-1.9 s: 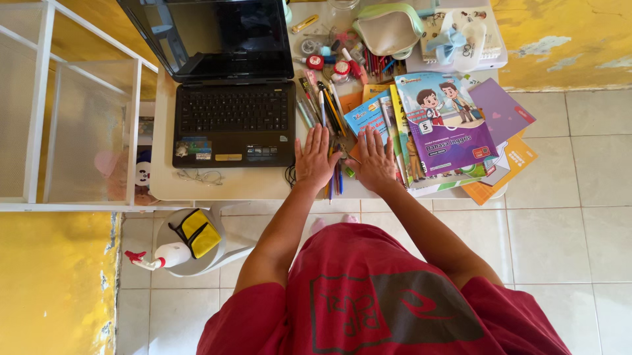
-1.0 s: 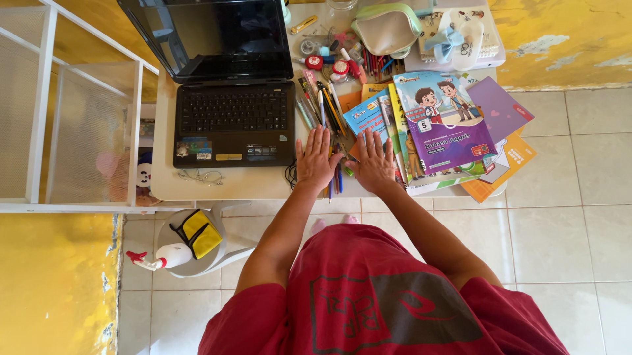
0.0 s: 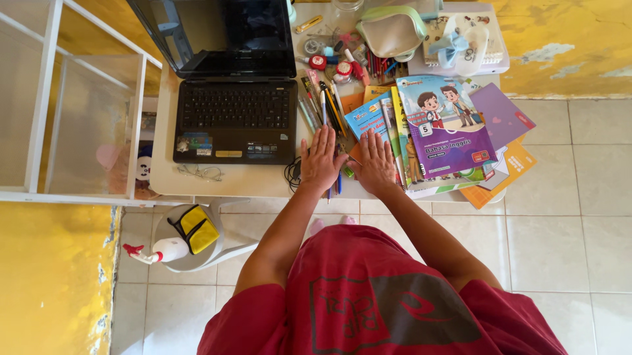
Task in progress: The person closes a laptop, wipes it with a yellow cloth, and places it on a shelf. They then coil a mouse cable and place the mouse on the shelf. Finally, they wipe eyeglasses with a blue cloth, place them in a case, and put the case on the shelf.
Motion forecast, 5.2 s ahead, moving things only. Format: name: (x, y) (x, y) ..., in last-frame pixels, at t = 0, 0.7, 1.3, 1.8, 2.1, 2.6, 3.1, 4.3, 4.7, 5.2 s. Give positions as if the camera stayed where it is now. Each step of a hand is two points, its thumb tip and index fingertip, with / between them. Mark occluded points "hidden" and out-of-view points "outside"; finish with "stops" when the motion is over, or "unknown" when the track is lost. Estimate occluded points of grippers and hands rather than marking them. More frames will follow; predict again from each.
black ASUS laptop: (235, 87) (235, 87) (235, 87) (235, 87) (260, 45) (259, 53) (265, 77) (278, 92) stops
left hand: (347, 154)/(332, 129) (335, 148)/(322, 128) (315, 133)/(304, 112) (311, 121)/(302, 98) (298, 150)/(302, 115) (294, 151)/(297, 110) (298, 149)/(289, 112) (241, 139)/(225, 137) stops
right hand: (349, 163)/(366, 133) (343, 152)/(346, 126) (301, 78)/(305, 43) (279, 6)/outside outside (283, 3)/outside (288, 80)/(282, 69) (303, 137)/(296, 129) (306, 139)/(296, 130) (307, 141)/(296, 131)

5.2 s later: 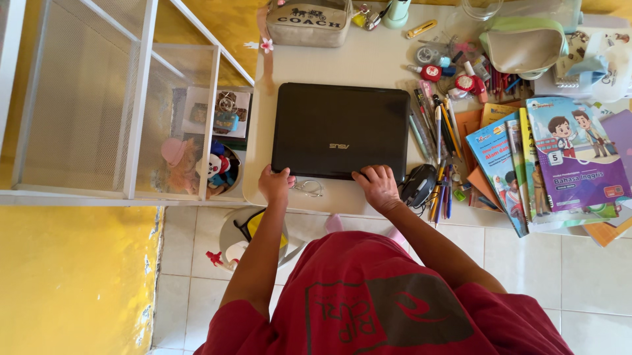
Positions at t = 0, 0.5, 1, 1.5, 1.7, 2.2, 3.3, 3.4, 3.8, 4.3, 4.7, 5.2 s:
black ASUS laptop: (341, 131) (336, 132) (336, 132) (336, 132) (336, 132) (336, 132) (335, 139) (333, 138) (338, 142) stops
yellow cloth with black trim: (254, 225) (254, 225) (254, 225) (254, 225) (248, 235) (255, 231) (316, 148) (346, 134) (308, 110) (283, 102) (371, 98) (324, 141)
left hand: (287, 169)/(272, 164) (283, 173)/(268, 168) (271, 230)/(267, 227) (249, 254)/(245, 251) (244, 250)/(243, 247) (236, 246)/(234, 244) (270, 154)/(265, 150) (270, 150)/(264, 147) (252, 147)/(260, 148) (247, 157)/(254, 158) (269, 142)/(271, 146) (265, 140)/(273, 155)
right hand: (364, 183)/(354, 173) (361, 182)/(353, 174) (316, 210)/(309, 207) (263, 257)/(252, 251) (255, 254)/(249, 249) (254, 245)/(250, 240) (297, 170)/(293, 148) (330, 148)/(329, 126) (285, 125)/(286, 103) (261, 119)/(260, 102) (346, 102)/(355, 88) (308, 164)/(309, 140)

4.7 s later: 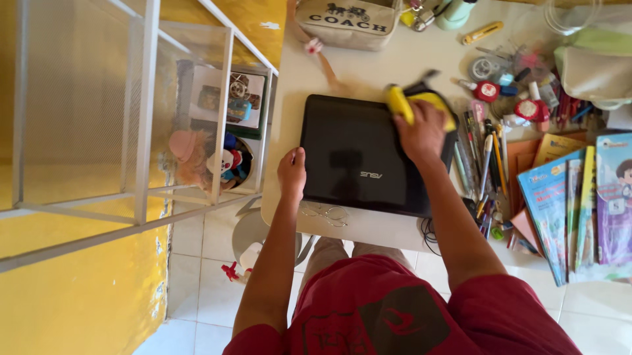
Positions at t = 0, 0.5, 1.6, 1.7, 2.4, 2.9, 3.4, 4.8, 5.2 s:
yellow cloth with black trim: (423, 106) (362, 152) (369, 135) (342, 174) (400, 154) (391, 180) (362, 115) (408, 85) (408, 85)
left hand: (301, 150)/(300, 150) (295, 145)/(301, 158) (289, 145)/(304, 150) (289, 145)/(303, 147) (293, 147)/(303, 158) (295, 147)/(300, 156) (283, 142)/(304, 155) (294, 144)/(303, 155) (301, 147)/(298, 166)
right hand: (397, 117)/(409, 100) (345, 184)/(349, 157) (341, 166)/(350, 138) (324, 208)/(320, 181) (412, 151)/(429, 133) (382, 191)/(392, 167) (346, 131)/(360, 107) (429, 115)/(437, 99) (438, 170)/(455, 160)

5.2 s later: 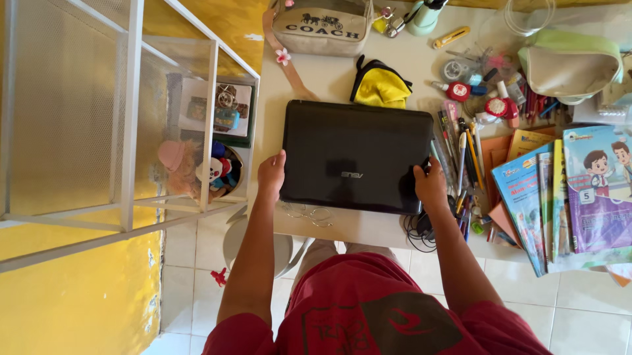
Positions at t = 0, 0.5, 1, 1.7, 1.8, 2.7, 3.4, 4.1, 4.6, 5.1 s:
black ASUS laptop: (357, 156) (357, 157) (359, 158) (310, 194) (288, 197) (81, 157) (100, 163) stops
left hand: (282, 151)/(281, 169) (288, 146)/(281, 169) (283, 156)/(284, 176) (241, 236)/(257, 235) (224, 247)/(242, 243) (78, 239)/(74, 221) (97, 238)/(92, 226) (84, 231)/(96, 230) (100, 215)/(96, 239) (110, 206)/(101, 239)
right hand: (416, 166)/(431, 157) (422, 160)/(420, 161) (430, 156)/(428, 154) (393, 185)/(380, 153) (375, 174)/(359, 148) (107, 72)/(112, 73) (92, 77)/(95, 77) (102, 78)/(107, 76) (105, 77)/(109, 76) (99, 83)/(105, 80)

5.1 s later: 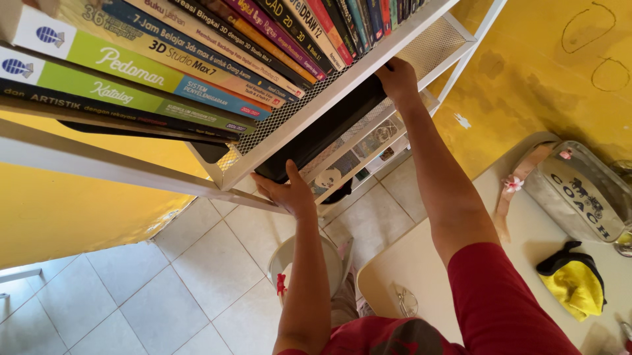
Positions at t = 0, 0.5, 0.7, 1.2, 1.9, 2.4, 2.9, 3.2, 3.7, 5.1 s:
black ASUS laptop: (316, 122) (319, 120) (318, 120) (316, 118) (316, 118) (321, 116) (303, 90) stops
left hand: (289, 162)/(250, 174) (303, 169)/(248, 169) (302, 168)/(248, 169) (298, 167)/(249, 168) (301, 166)/(250, 162) (303, 161)/(250, 159) (330, 169)/(292, 149) (422, 263)/(422, 258) outside (510, 353)/(511, 342)
right hand: (375, 64)/(376, 63) (377, 66)/(377, 62) (378, 65)/(379, 63) (376, 66)/(379, 62) (376, 69)/(383, 63) (378, 71)/(390, 68) (449, 175)/(452, 164) (536, 307)/(539, 298) outside outside

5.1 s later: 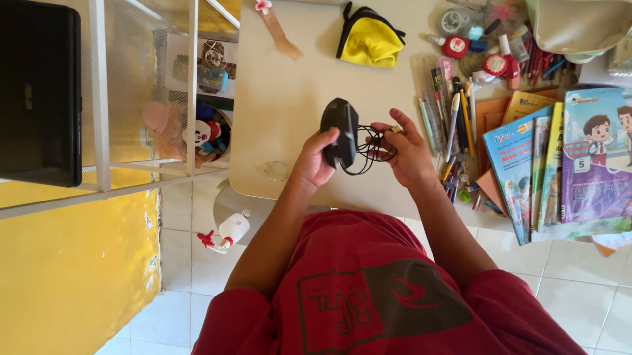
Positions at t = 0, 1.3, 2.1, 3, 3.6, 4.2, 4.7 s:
black wired mouse: (339, 132) (299, 136) (287, 141) (294, 130) (307, 127) (299, 121) (299, 121)
left hand: (335, 128)/(347, 119) (280, 132)/(317, 118) (269, 141)/(305, 120) (283, 129)/(304, 115) (317, 128)/(289, 119) (335, 122)/(339, 126) (338, 125)/(331, 117)
right hand: (391, 132)/(391, 111) (354, 135)/(349, 122) (343, 135)/(349, 118) (396, 113)/(396, 110) (393, 118)/(397, 107) (364, 119)/(366, 96) (349, 138)/(348, 100)

